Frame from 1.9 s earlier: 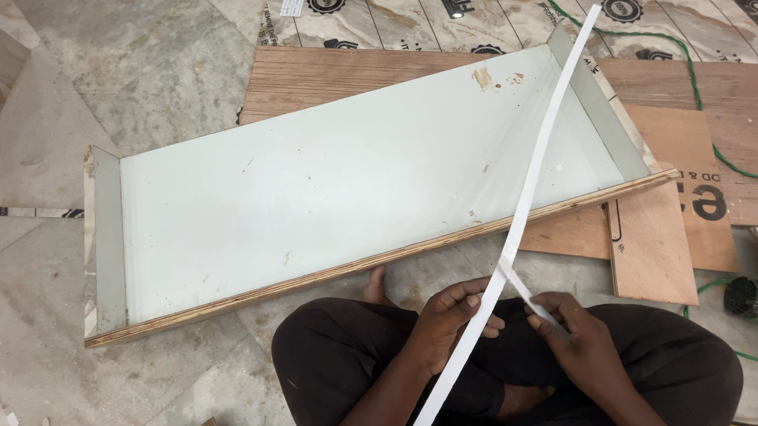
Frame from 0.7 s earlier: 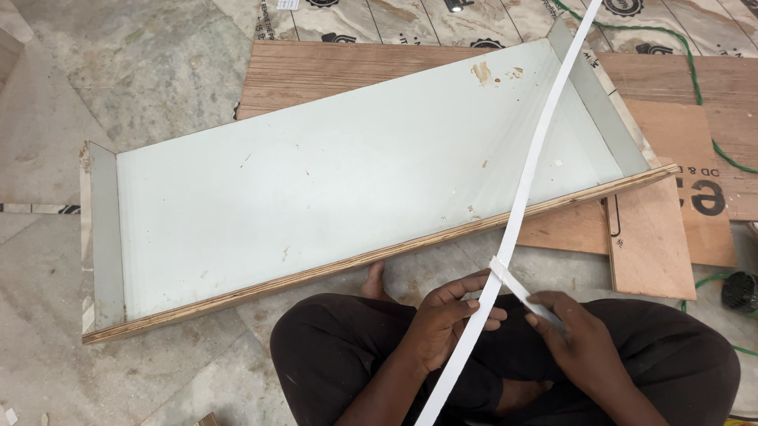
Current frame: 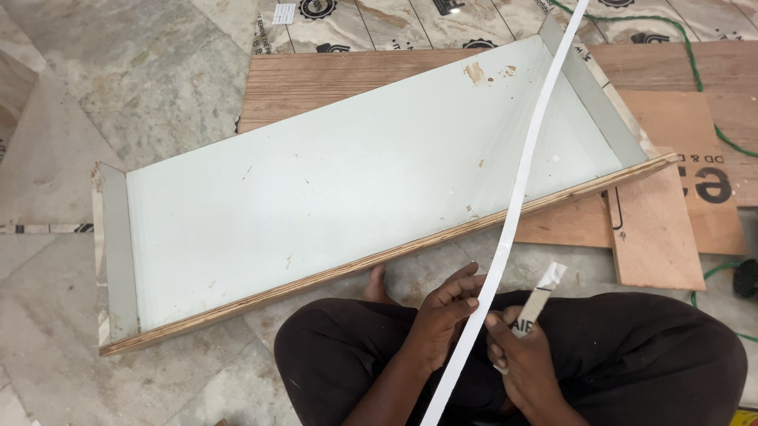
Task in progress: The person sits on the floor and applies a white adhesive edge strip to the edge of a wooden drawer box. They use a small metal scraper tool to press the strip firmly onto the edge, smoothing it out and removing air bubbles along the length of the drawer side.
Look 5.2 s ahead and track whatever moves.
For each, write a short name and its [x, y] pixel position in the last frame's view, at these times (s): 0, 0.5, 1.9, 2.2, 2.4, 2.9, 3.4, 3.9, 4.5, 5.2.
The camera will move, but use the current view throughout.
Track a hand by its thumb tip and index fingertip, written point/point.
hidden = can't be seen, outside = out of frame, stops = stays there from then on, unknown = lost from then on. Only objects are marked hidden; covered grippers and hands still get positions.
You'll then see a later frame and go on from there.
long white edge strip: [505, 245] [506, 239] [501, 248] [499, 249] [499, 247] [502, 249] [498, 231] [495, 227] stops
small flat scraper: [529, 312] [529, 307] [525, 302] [523, 303] [520, 304] [523, 301] [519, 300] [518, 294] [505, 302] [513, 313]
left hand: [476, 302]/[487, 283] [478, 300]/[485, 281] [444, 325]/[446, 302] [438, 332]/[434, 308] [435, 339]/[437, 309] [470, 333]/[470, 321] [463, 330]/[470, 300] [459, 329]/[467, 299] stops
right hand: [491, 318]/[505, 325] [488, 313]/[503, 316] [486, 308]/[501, 308] [482, 310]/[499, 311] [480, 310]/[498, 314] [485, 314]/[500, 311] [524, 308]/[506, 300] [515, 307]/[510, 278] [497, 311]/[497, 283] [508, 328]/[509, 293]

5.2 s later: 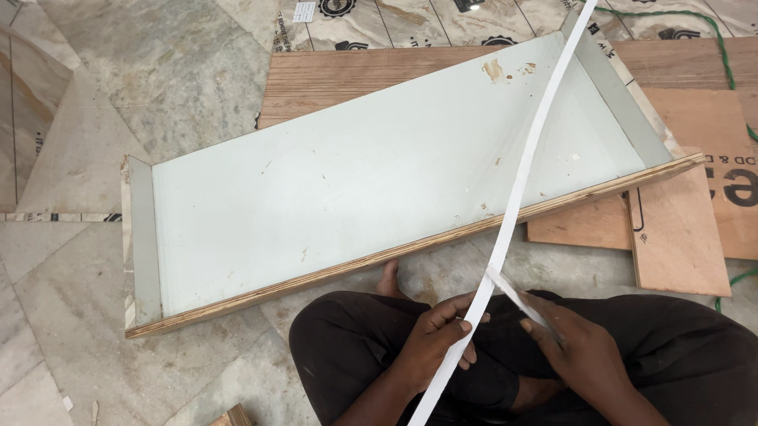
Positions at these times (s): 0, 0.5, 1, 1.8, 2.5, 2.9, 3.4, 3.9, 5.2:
long white edge strip: [509, 222] [507, 221] [508, 220] [509, 222] [511, 220] [511, 220] [511, 217] [540, 209] [544, 198]
small flat scraper: [529, 312] [514, 316] [533, 308] [520, 315] [522, 322] [519, 321] [574, 325] [606, 278] [612, 143]
left hand: [468, 325]/[478, 295] [465, 324]/[478, 298] [462, 324]/[482, 310] [465, 322]/[482, 317] [466, 316]/[485, 308] [465, 315]/[484, 308] [477, 311]/[489, 307] [494, 306]/[506, 293] [485, 294]/[493, 290]
right hand: [524, 328]/[525, 293] [508, 334]/[514, 301] [533, 331]/[533, 298] [514, 332]/[517, 302] [525, 344]/[520, 307] [519, 344]/[517, 309] [572, 343]/[579, 321] [608, 297]/[600, 278] [619, 129]/[609, 126]

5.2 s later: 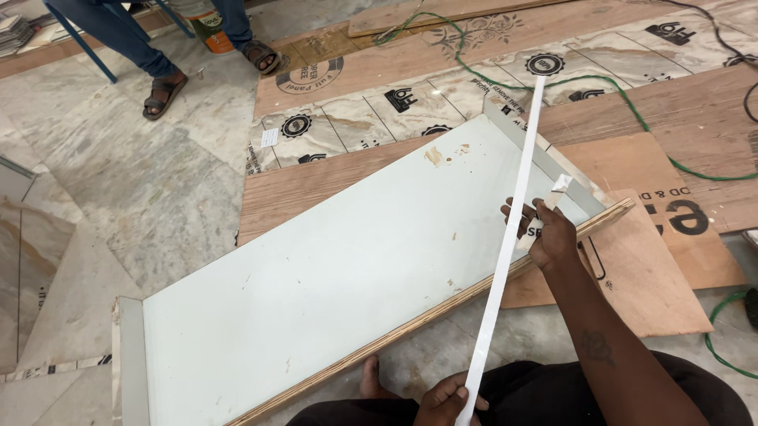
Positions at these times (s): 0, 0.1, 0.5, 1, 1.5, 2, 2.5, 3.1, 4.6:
long white edge strip: [500, 275] [503, 278] [506, 272] [502, 274] [508, 271] [501, 266] [480, 275] [454, 249] [453, 233]
small flat scraper: [541, 217] [546, 222] [549, 229] [567, 234] [580, 246] outside outside outside outside
left hand: [466, 388]/[476, 379] [469, 387]/[479, 380] [471, 378]/[480, 374] [476, 358]/[486, 356] [479, 346]/[487, 350] [456, 365]/[462, 364] [450, 400]/[448, 387] [394, 370]/[391, 348] [364, 342]/[359, 322]
right hand: [542, 204]/[534, 202] [546, 210]/[539, 209] [546, 219]/[542, 219] [563, 224]/[561, 224] [578, 234]/[574, 234] outside/[729, 321] outside outside outside

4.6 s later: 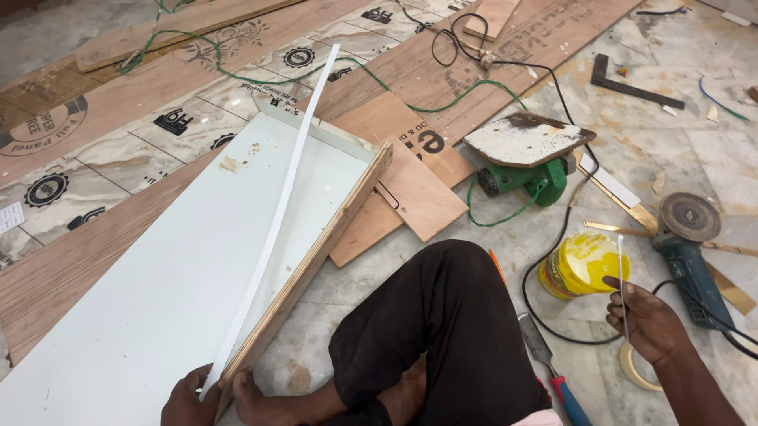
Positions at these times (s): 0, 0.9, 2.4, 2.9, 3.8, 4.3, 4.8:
long white edge strip: [271, 237] [262, 257] [252, 267] [257, 271] [258, 263] stops
small flat scraper: [623, 290] [302, 305] [276, 363] [281, 373] [285, 320] [284, 321] [285, 295]
left hand: [221, 383]/[207, 367] [218, 393]/[208, 371] [232, 385]/[231, 369] [221, 389]/[235, 371] [222, 382]/[234, 364] stops
right hand: [626, 285]/[608, 283] [297, 304]/[296, 300] [274, 380]/[287, 362] [278, 369]/[280, 381] [288, 331]/[283, 307] [290, 330]/[279, 308] [295, 306]/[288, 284]

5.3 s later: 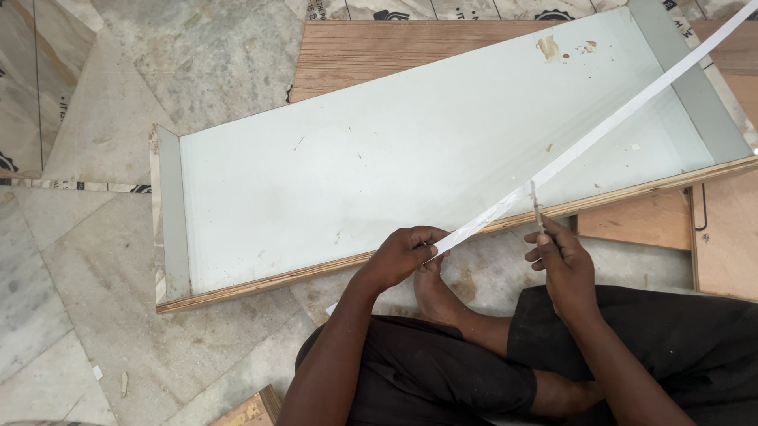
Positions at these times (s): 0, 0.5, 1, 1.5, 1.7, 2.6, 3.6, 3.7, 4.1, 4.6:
long white edge strip: [546, 173] [545, 172] [545, 169] [549, 171] [544, 171] [542, 173] [534, 165] [533, 168] [522, 177] [515, 193]
small flat scraper: [539, 222] [512, 242] [511, 245] [533, 221] [509, 241] [514, 236] [485, 277] [491, 277] [491, 265] [487, 264]
left hand: [434, 251]/[449, 241] [433, 250]/[447, 241] [435, 250]/[448, 240] [438, 250]/[453, 242] [438, 251]/[451, 243] [433, 255]/[448, 246] [423, 243]/[429, 236] [421, 247]/[422, 242] [393, 271]/[395, 266] [346, 302]/[356, 300]
right hand: [541, 238]/[539, 217] [516, 254]/[515, 232] [507, 261]/[513, 244] [534, 238]/[534, 221] [511, 256]/[510, 235] [514, 252]/[516, 237] [481, 282]/[484, 268] [490, 276]/[489, 262] [492, 271]/[491, 256] [487, 267]/[489, 254]

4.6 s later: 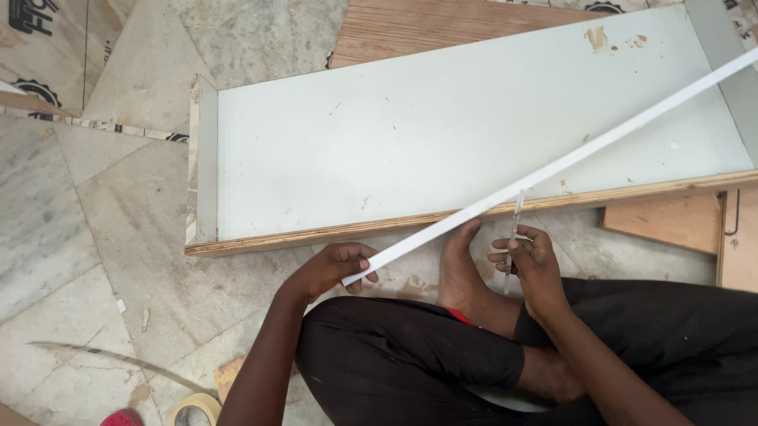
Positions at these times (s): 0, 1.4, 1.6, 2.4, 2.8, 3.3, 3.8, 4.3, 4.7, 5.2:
long white edge strip: [553, 168] [547, 177] [543, 180] [543, 176] [549, 177] [550, 177] [550, 178] stops
small flat scraper: [513, 240] [510, 243] [506, 237] [543, 214] [533, 225] [539, 222] [511, 229] [524, 227] [527, 225] [491, 265]
left hand: [370, 262]/[379, 262] [362, 283]/[372, 279] stops
right hand: [513, 243]/[515, 232] [510, 244]/[512, 232] [503, 241]/[508, 227] [542, 225]/[547, 212] [531, 237]/[538, 224] [540, 234]/[543, 221] [523, 239]/[522, 223] [531, 239]/[529, 226] [530, 238]/[528, 225] [484, 272]/[495, 259]

